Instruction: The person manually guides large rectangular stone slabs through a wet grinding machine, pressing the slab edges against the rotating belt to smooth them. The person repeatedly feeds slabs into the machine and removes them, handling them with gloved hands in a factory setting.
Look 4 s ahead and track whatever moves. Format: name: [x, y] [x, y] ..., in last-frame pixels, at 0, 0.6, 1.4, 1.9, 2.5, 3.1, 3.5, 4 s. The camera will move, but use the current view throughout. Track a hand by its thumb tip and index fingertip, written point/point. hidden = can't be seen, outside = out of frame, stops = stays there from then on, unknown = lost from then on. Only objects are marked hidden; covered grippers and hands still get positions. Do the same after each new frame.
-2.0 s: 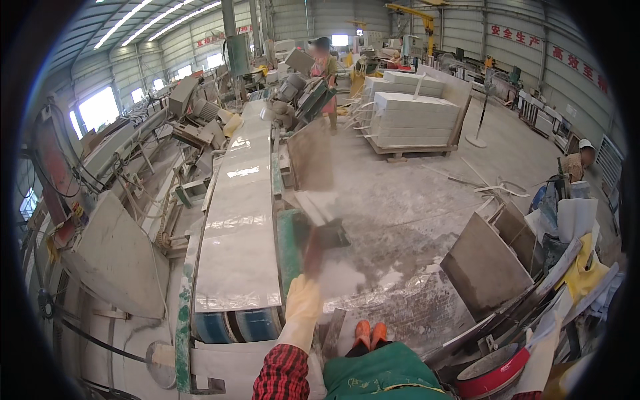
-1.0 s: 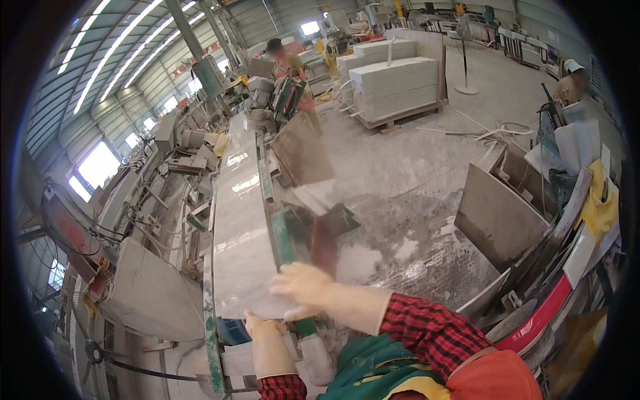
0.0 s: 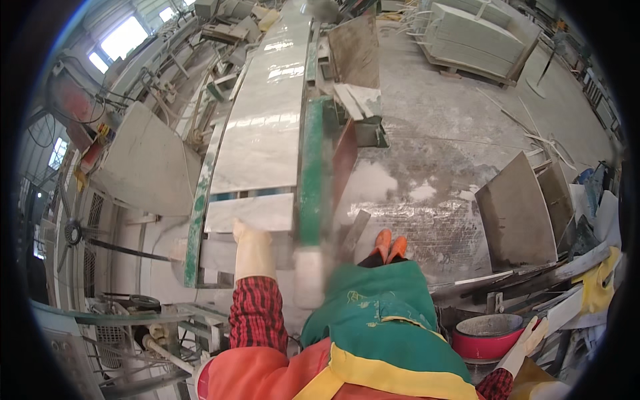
white marble tile: [250, 214] [248, 207] [251, 204] [250, 201] [253, 198] hidden hidden hidden
left hand: [239, 217]/[248, 219] [242, 211]/[245, 220] [248, 224]/[243, 224] [256, 208]/[258, 181] [253, 216]/[252, 177] unknown

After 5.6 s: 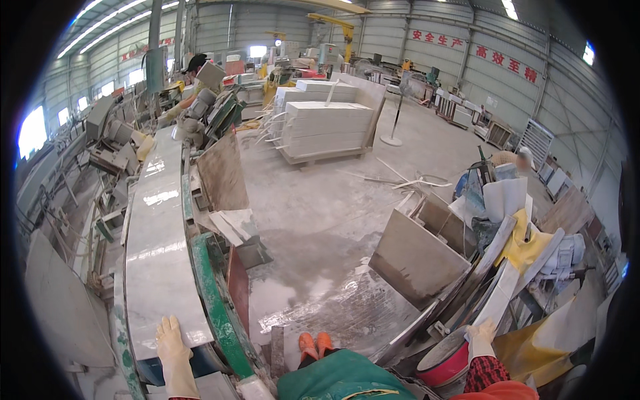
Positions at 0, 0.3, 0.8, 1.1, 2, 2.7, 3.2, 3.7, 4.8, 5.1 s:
white marble tile: [172, 335] [171, 337] [169, 336] [173, 320] stops
white marble tile: [490, 314] [504, 289] [443, 266] [286, 275] [177, 364] [179, 358] [179, 357] [175, 353] [176, 348] [179, 346]
left hand: [188, 356]/[170, 319] [184, 351]/[174, 321] [182, 335]/[175, 315] [253, 319]/[250, 300] [185, 388]/[180, 387] [191, 380]/[188, 379] [190, 389]/[187, 383] [172, 367]/[171, 363] [170, 362]/[166, 331] [168, 353]/[167, 328]
right hand: [469, 331]/[490, 319] [497, 317]/[500, 310] [442, 285]/[445, 268] [318, 308]/[303, 277] [449, 296]/[451, 284] [478, 313]/[486, 300] [476, 317]/[484, 304] [472, 320]/[481, 307] [485, 303]/[495, 296] [486, 308]/[494, 303]

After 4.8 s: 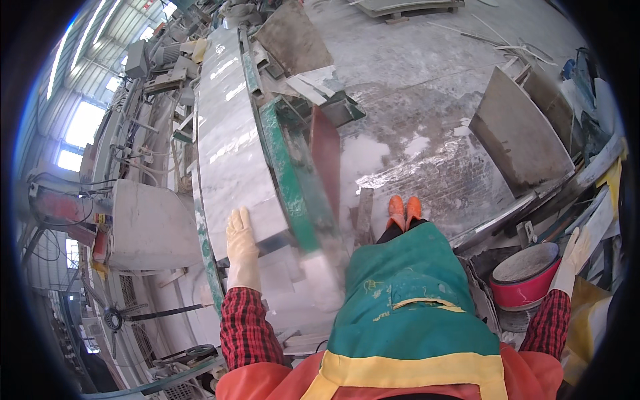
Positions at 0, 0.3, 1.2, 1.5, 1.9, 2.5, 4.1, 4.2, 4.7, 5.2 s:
white marble tile: [247, 225] [250, 222] [248, 221] [250, 217] [250, 216] [248, 213] [248, 211] [248, 213] [246, 217] [244, 206]
white marble tile: [591, 234] [591, 234] [591, 234] [591, 234] [591, 234] [591, 234] [577, 252] [577, 252] [589, 213] [342, 175]
left hand: [245, 240]/[241, 208] [244, 230]/[242, 205] [243, 208]/[237, 210] [245, 205]/[239, 206] [246, 201]/[240, 202] [243, 194]/[242, 199] [255, 230]/[235, 198] [254, 230]/[235, 198] [226, 231]/[209, 229] [275, 236]/[259, 227]
right hand: [578, 231]/[588, 229] [577, 238]/[585, 237] [563, 243]/[578, 237] [559, 245]/[576, 238] [554, 248]/[573, 239] [549, 252]/[569, 241] [554, 251]/[576, 252] [554, 250]/[576, 251] [576, 221]/[586, 214] [390, 203]/[386, 154]

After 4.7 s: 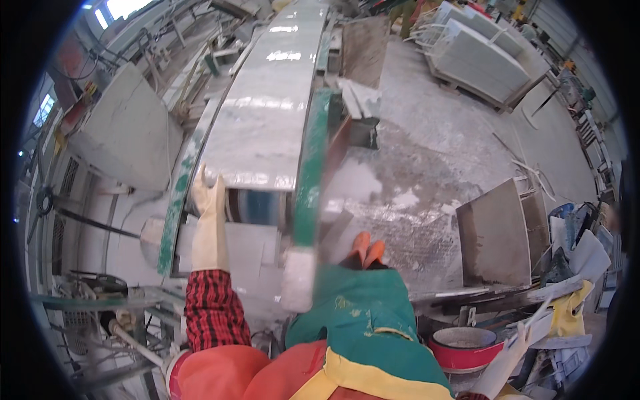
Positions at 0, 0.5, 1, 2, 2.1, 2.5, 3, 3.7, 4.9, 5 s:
white marble tile: [247, 174] [254, 162] [254, 162] [254, 162] [254, 162] [254, 162] [254, 162] [254, 162] hidden hidden
white marble tile: [536, 320] [404, 201] [244, 233] [230, 241] [230, 242] [229, 241] [229, 236] [227, 234] hidden hidden
left hand: [219, 175]/[203, 162] [273, 209]/[261, 191] [232, 236]/[236, 235] [213, 248]/[211, 258] [215, 253]/[205, 258] [210, 242]/[218, 241] [216, 237]/[218, 241] [209, 230]/[208, 239] [334, 193]/[339, 173] [335, 193]/[338, 173]
right hand: [521, 324]/[529, 323] [408, 239]/[419, 198] [277, 255]/[263, 229] [392, 253]/[397, 237] [395, 254]/[400, 237] [412, 261]/[417, 246] [431, 266]/[437, 254] [495, 297]/[506, 289] [505, 335]/[513, 340] [506, 336]/[513, 341]

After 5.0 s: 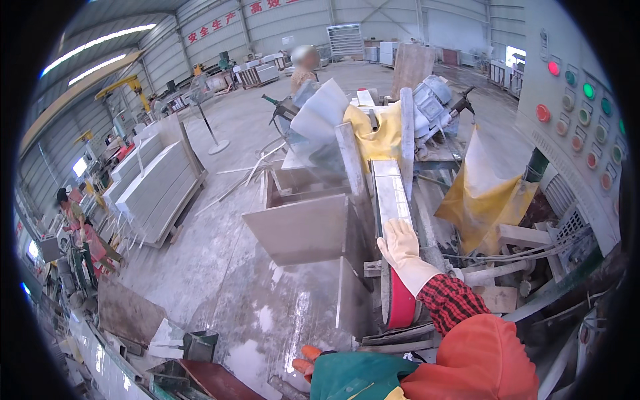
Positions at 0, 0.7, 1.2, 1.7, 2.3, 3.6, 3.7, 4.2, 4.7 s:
white marble tile: [394, 207] [394, 207] [394, 207] [394, 207] [394, 207] [394, 207] [394, 207] [397, 245] [417, 224]
right hand: [383, 238]/[389, 227] [383, 244]/[386, 240] [383, 250]/[386, 243] [385, 244]/[386, 234] [384, 225]/[384, 217] [381, 217]/[390, 202] [382, 238]/[394, 217] [385, 271]/[399, 244] [416, 213]/[416, 210]

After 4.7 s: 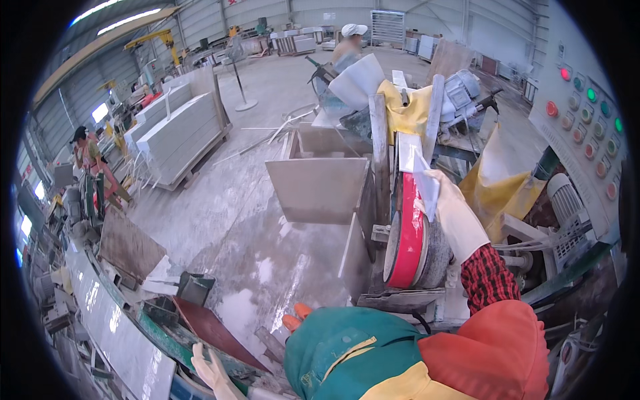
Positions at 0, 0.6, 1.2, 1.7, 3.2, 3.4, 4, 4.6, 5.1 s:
white marble tile: [425, 184] [165, 342] outside outside hidden hidden hidden hidden hidden
left hand: [209, 353]/[199, 347] [207, 334]/[209, 318] outside outside outside [174, 388]/[158, 387] [177, 365]/[159, 361] [179, 368]/[164, 366] [182, 378]/[171, 377]
right hand: [425, 176]/[425, 176] [241, 322]/[207, 305] [251, 284]/[232, 271] [355, 213]/[352, 202] [390, 186]/[397, 176] [394, 190]/[401, 181] [396, 195]/[402, 186] [392, 200]/[400, 185] [393, 204]/[400, 188]

